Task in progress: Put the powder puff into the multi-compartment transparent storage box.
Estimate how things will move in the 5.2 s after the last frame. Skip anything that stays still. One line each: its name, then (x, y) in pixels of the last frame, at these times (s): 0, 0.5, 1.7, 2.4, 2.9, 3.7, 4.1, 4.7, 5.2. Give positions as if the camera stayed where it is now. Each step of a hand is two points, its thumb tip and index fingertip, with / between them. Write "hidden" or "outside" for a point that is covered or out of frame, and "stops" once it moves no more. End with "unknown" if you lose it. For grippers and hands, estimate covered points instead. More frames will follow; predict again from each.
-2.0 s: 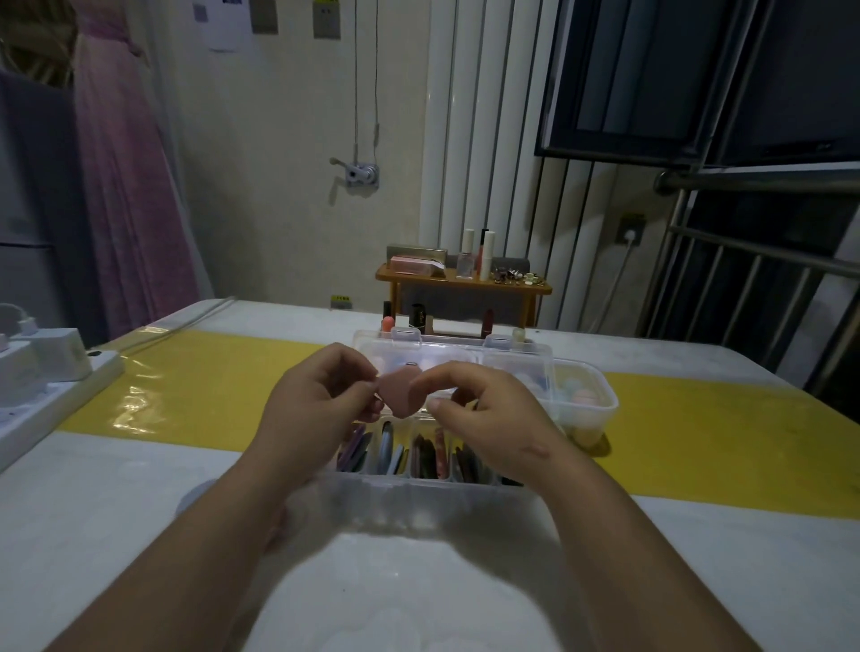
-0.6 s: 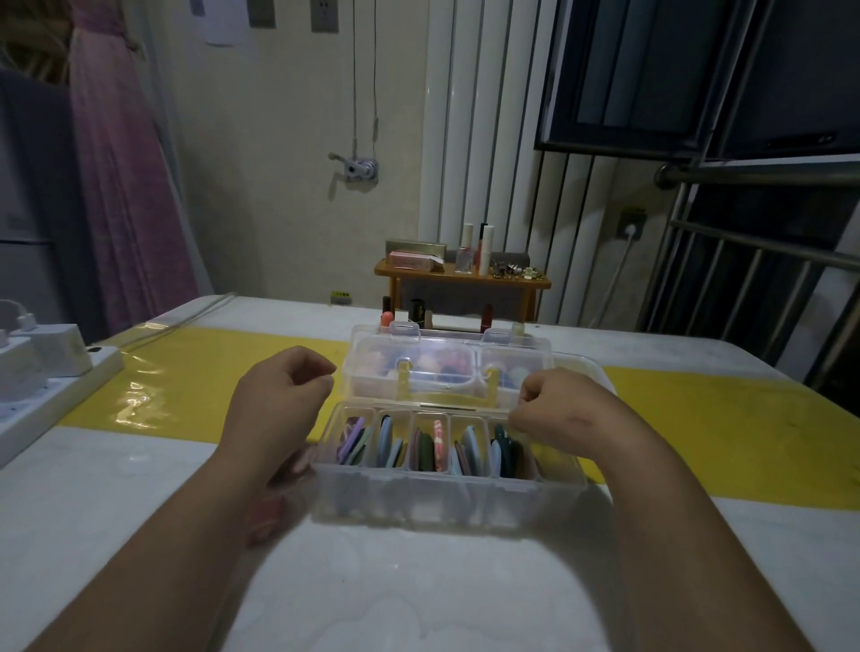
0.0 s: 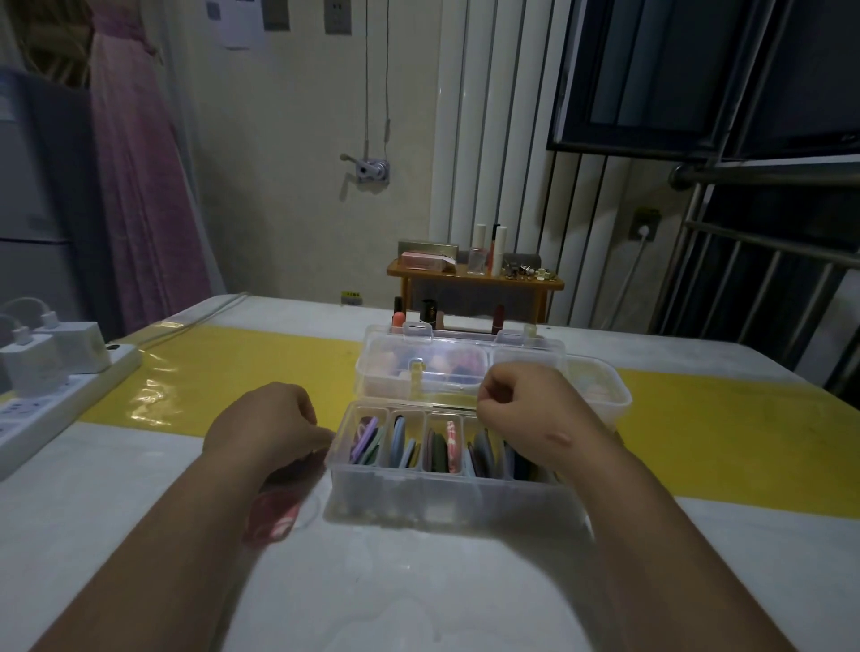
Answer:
mauve round powder puff: (290, 472) (297, 467) (339, 368) (418, 385) (534, 400) (559, 456) stops
muted pink teardrop powder puff: hidden hidden (307, 460) (307, 460) (307, 460) (307, 460) (307, 460) (336, 407) (362, 361)
left hand: (329, 433)/(308, 429) (304, 435)/(294, 429) (319, 360)/(327, 357) (387, 377)/(397, 372) (369, 378)/(380, 372) (312, 398)/(346, 378) (314, 439)/(321, 429) (310, 416)/(299, 410) (342, 367)/(347, 358)
right hand: (479, 402)/(474, 407) (467, 402)/(459, 406) (463, 394)/(454, 397) (443, 381)/(426, 378) (543, 380)/(532, 388) (535, 424)/(537, 430) (549, 412)/(535, 425) (480, 392)/(469, 393) (464, 389)/(452, 390)

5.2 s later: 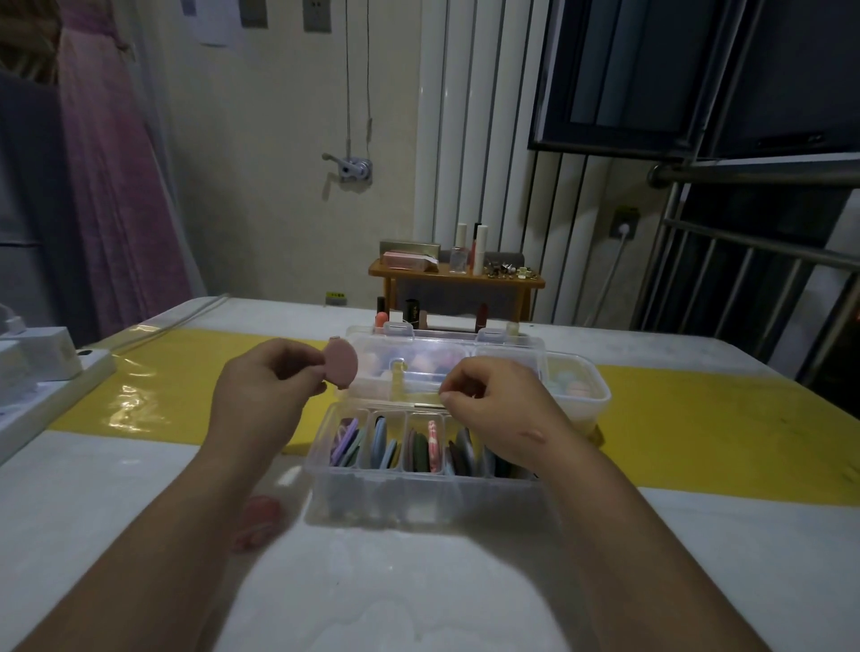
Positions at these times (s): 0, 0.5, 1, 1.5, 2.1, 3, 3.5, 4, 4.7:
muted pink teardrop powder puff: (340, 362) (395, 378) (518, 400) (541, 452) (547, 459) hidden hidden hidden hidden
bright pink powder puff: (257, 522) (257, 522) (257, 522) (257, 522) (257, 522) (257, 522) (263, 509) (291, 465) (392, 397)
left hand: (321, 368)/(326, 359) (368, 390)/(374, 375) (361, 381)/(362, 372) (344, 384)/(349, 372) (304, 401)/(318, 395) (275, 509)/(265, 473) (268, 480)/(264, 482) (310, 442)/(289, 437) (398, 376)/(383, 373)
right hand: (444, 388)/(432, 389) (425, 378)/(405, 371) (522, 387)/(519, 382) (539, 420)/(530, 422) (542, 418)/(538, 427) (424, 408)/(415, 402) (422, 409)/(415, 406) (421, 408)/(414, 404) (405, 385)/(401, 384)

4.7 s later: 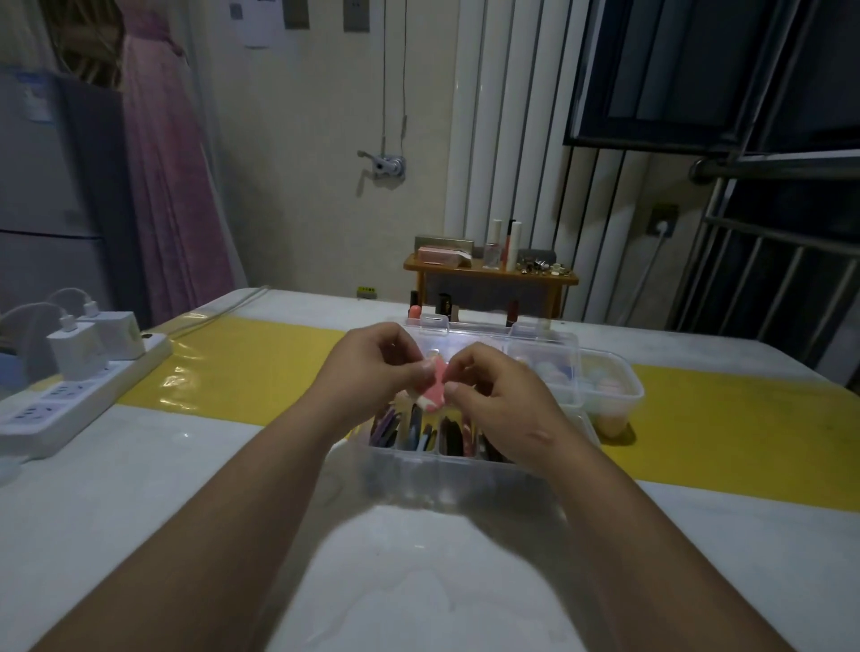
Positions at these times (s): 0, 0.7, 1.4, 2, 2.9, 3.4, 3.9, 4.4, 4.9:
bright pink powder puff: (431, 383) (437, 391) (417, 421) (405, 426) (410, 423) stops
blue round powder puff: hidden hidden (295, 465) (295, 465) (295, 465) (327, 380) (435, 360) (475, 364) (483, 394)
left hand: (436, 364)/(422, 362) (397, 408)/(441, 428) (348, 369)/(369, 373) (317, 372)/(341, 370) (324, 433)/(325, 436) (303, 370)/(312, 363) (405, 362)/(400, 360) (434, 387)/(454, 385) (446, 416)/(474, 427)
right hand: (443, 373)/(440, 372) (455, 367)/(438, 363) (419, 384)/(404, 390) (407, 403)/(404, 405) (416, 389)/(405, 393) (477, 362)/(458, 357) (466, 360)/(459, 356) (493, 355)/(472, 359) (488, 363)/(468, 375)

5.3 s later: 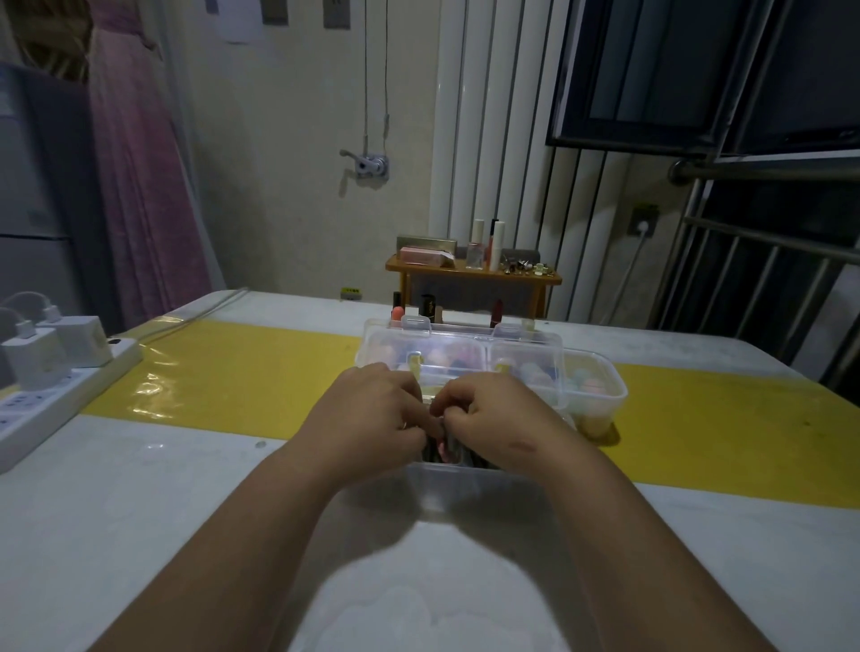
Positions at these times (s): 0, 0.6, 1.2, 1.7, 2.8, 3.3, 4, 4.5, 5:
clear compartment box with yellow handle: (457, 458) (457, 458) (457, 458) (457, 459) (455, 455) (455, 456) (486, 325) (482, 334) (485, 335)
left hand: (422, 424)/(454, 425) (408, 427)/(448, 432) (355, 373)/(369, 345) (376, 364)/(350, 344) (385, 413)/(380, 393) (408, 471)/(348, 371) (442, 320)/(415, 301) (439, 329)/(402, 312) (379, 332)/(347, 323)
right hand: (443, 403)/(424, 410) (442, 421)/(444, 425) (451, 404)/(441, 415) (521, 363)/(546, 335) (552, 426)/(537, 408) (509, 452)/(543, 412) (535, 306)/(563, 295) (528, 313)/(558, 296) (531, 371)/(571, 353)

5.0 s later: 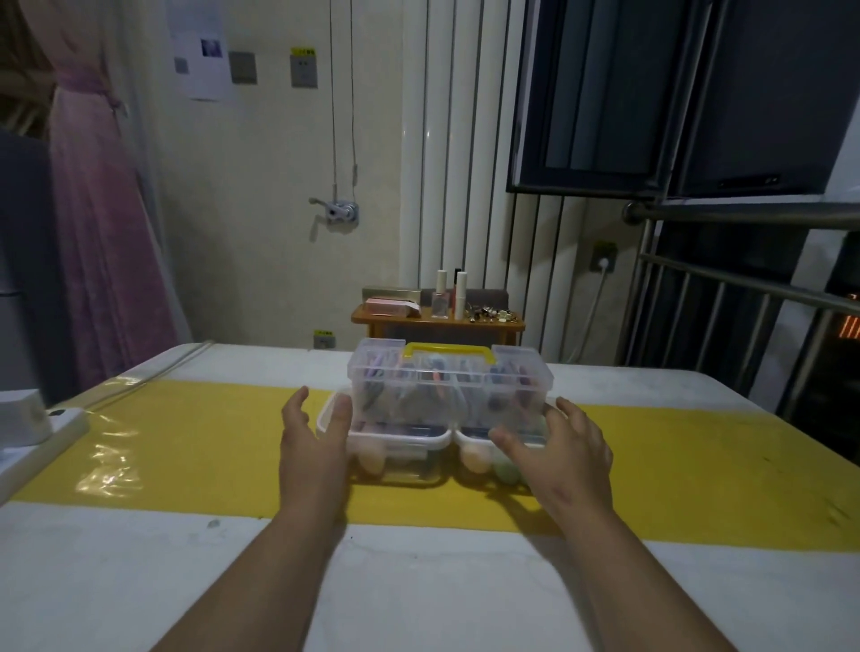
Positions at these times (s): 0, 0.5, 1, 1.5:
clear compartment box with yellow handle: (449, 389) (449, 388) (489, 387) (596, 393)
clear tub of makeup sponges: (391, 449) (395, 448) (446, 448) (573, 447)
clear tub of makeup sponges: (505, 453) (511, 451) (561, 452) (687, 459)
left hand: (339, 394)/(308, 384) (386, 459)/(359, 402) (433, 454)/(408, 400) (542, 455)/(517, 403)
right hand: (495, 426)/(536, 402) (492, 459)/(532, 413) (535, 456)/(570, 413) (650, 470)/(677, 435)

